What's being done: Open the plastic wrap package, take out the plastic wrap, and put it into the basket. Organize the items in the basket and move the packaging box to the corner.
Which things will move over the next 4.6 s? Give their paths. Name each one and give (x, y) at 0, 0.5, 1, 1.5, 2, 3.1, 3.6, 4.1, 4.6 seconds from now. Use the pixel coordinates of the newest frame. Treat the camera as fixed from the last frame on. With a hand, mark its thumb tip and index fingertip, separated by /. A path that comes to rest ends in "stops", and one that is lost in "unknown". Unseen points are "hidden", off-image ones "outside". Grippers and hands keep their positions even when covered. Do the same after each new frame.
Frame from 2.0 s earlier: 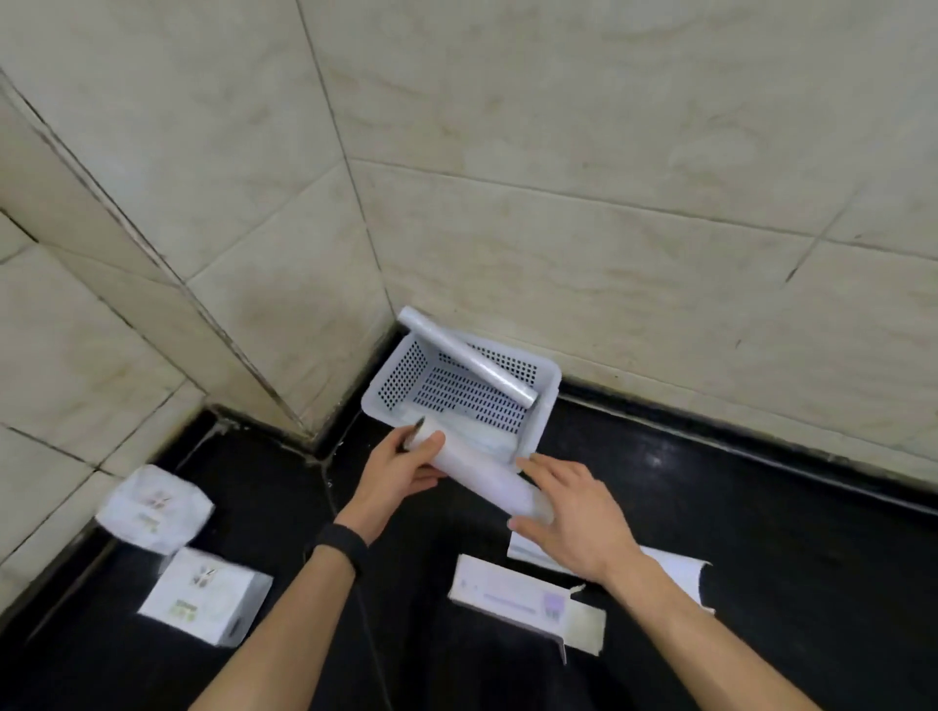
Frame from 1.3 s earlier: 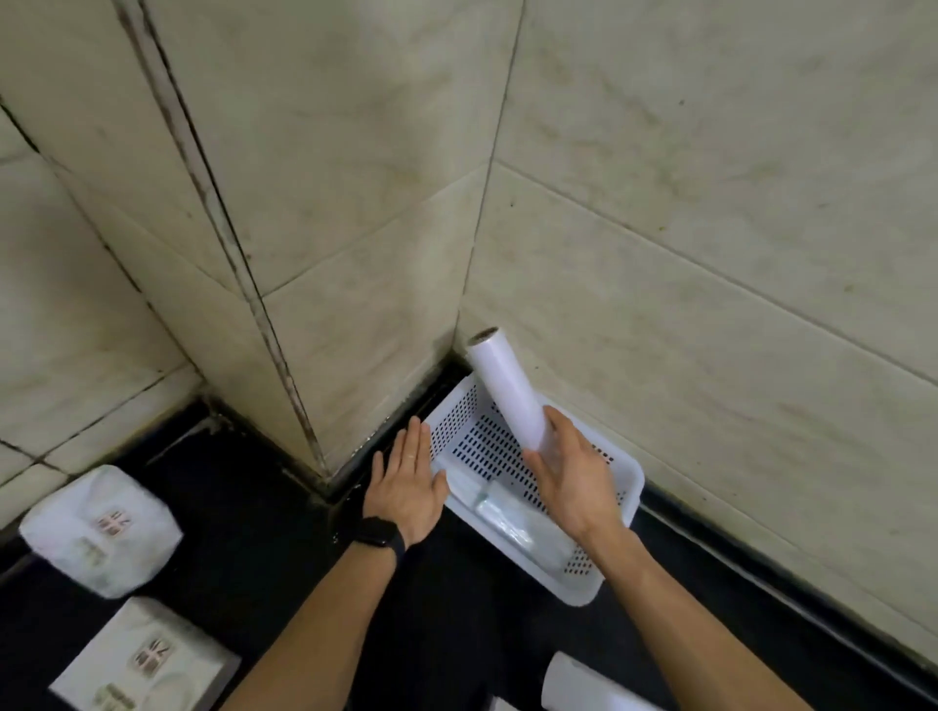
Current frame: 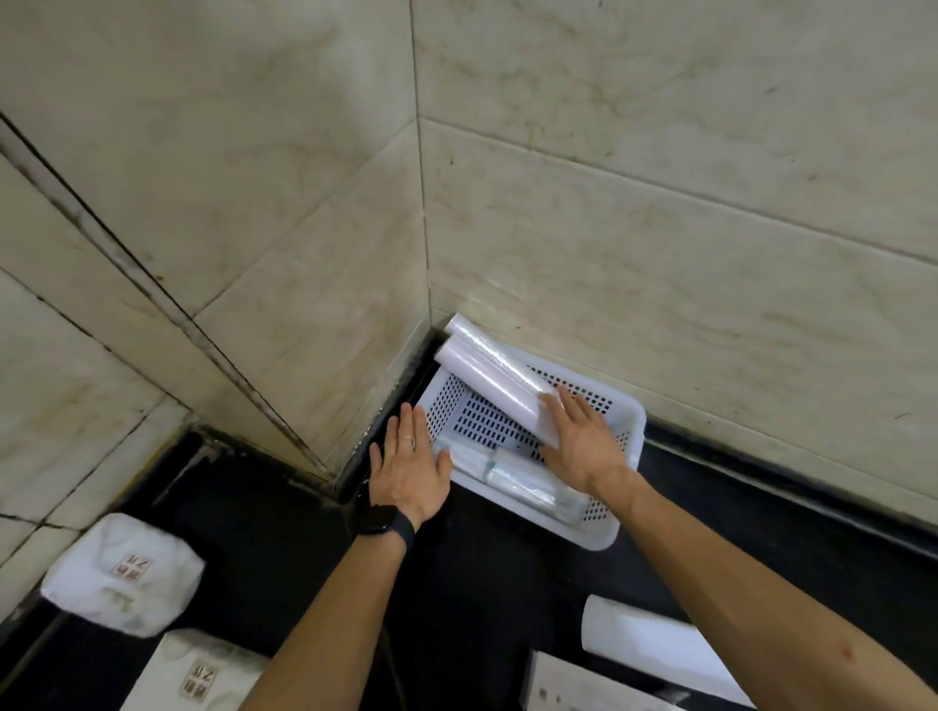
thick pale pink plastic wrap roll: (506, 393) (524, 407) stops
small white box with red logo: (198, 676) (198, 676) (198, 676) (198, 676) (222, 677) (206, 485) stops
left hand: (445, 447)/(414, 404) (414, 602)/(375, 549) outside outside outside (204, 666)/(151, 640) (436, 601)/(399, 557) (477, 467)/(475, 443) (459, 447)/(464, 444)
right hand: (544, 447)/(548, 390) (538, 617)/(533, 544) outside outside/(232, 688) outside/(257, 661) (292, 584)/(291, 514) (555, 601)/(549, 547) (557, 499)/(559, 470) (549, 491)/(552, 482)

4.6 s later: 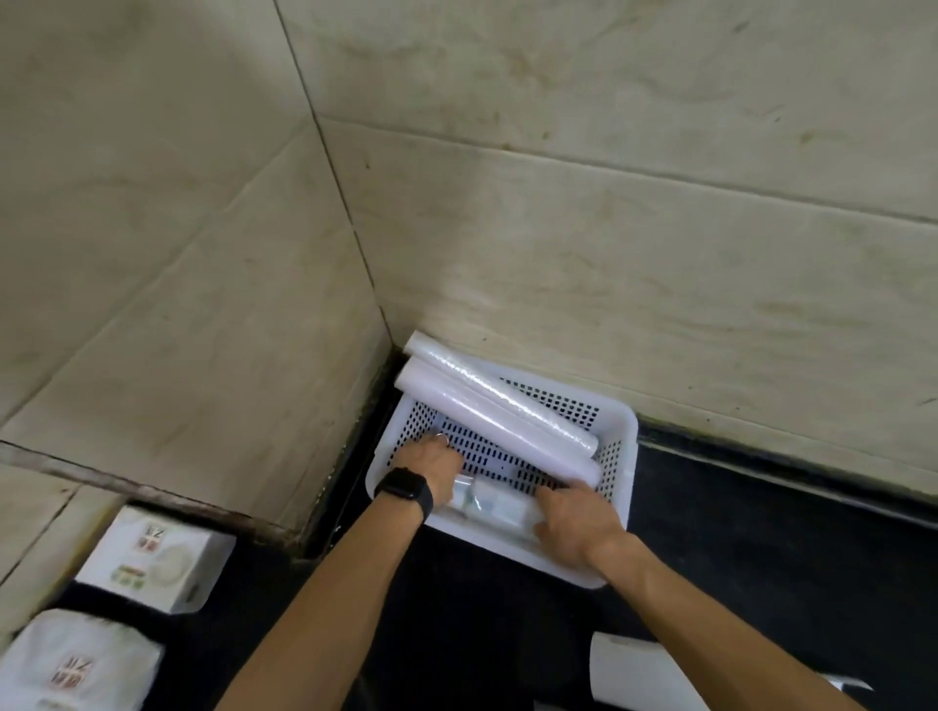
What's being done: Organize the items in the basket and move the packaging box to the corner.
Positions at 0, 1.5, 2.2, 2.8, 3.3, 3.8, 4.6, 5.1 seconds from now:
thick pale pink plastic wrap roll: (497, 424) (497, 424) (497, 424) (496, 430) (497, 436) (475, 395) (491, 391) (493, 391)
thin shiny plastic wrap roll: (503, 393) (503, 393) (503, 393) (484, 384) (489, 364) (481, 382) (477, 419) (479, 416)
small roll of clear plastic bags: (491, 503) (488, 494) (482, 500) (460, 489) stops
left hand: (435, 479)/(442, 473) (462, 496)/(476, 466) (457, 497)/(475, 466) (428, 378)/(418, 375) (426, 374)/(421, 378) (413, 348)/(424, 347) (428, 394)/(410, 355) (432, 397)/(398, 352)
right hand: (538, 519)/(542, 506) (530, 515)/(518, 494) (505, 522)/(499, 495) (540, 415)/(543, 404) (552, 423)/(548, 400) (548, 441)/(543, 414) (564, 472)/(568, 410) (556, 471)/(568, 410)

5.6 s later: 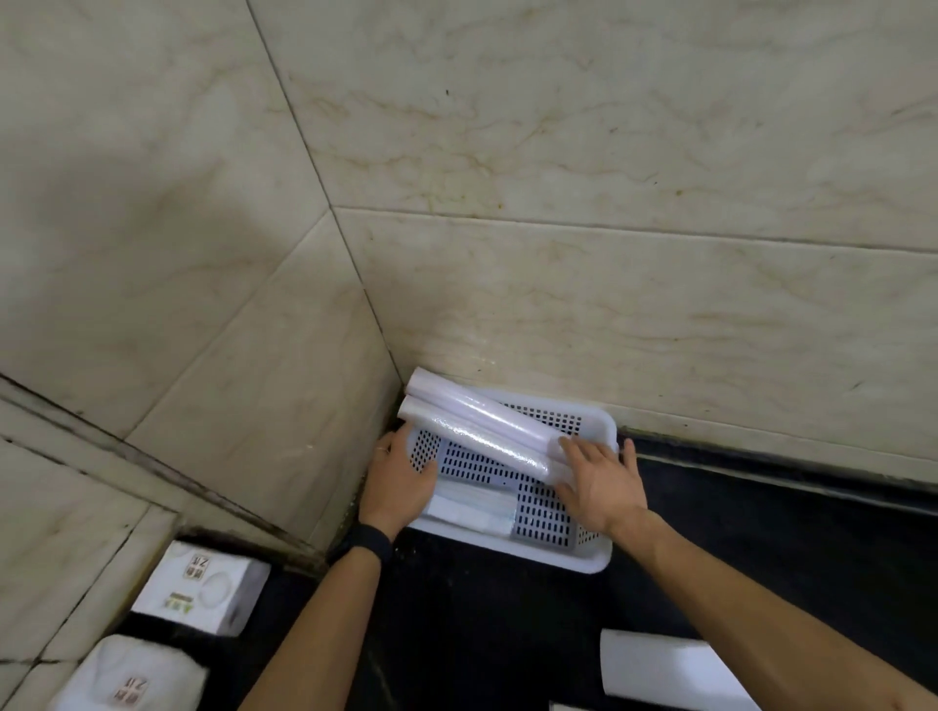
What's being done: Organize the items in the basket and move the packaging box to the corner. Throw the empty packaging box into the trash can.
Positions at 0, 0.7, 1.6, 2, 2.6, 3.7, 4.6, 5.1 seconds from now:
soft white packet with red logo: (132, 677) outside (112, 596) (131, 594) (141, 637) hidden hidden hidden
printed plastic wrap packaging sleeve: (682, 673) (682, 673) (682, 673) (682, 673) (682, 673) outside hidden hidden
left hand: (432, 456)/(422, 417) (204, 708)/(116, 698) (197, 587)/(168, 588) (211, 613)/(184, 579) outside/(526, 661) outside unknown
right hand: (553, 479)/(561, 437) (319, 665)/(306, 602) (265, 620)/(245, 559) (286, 620)/(273, 562) outside/(681, 662) outside unknown

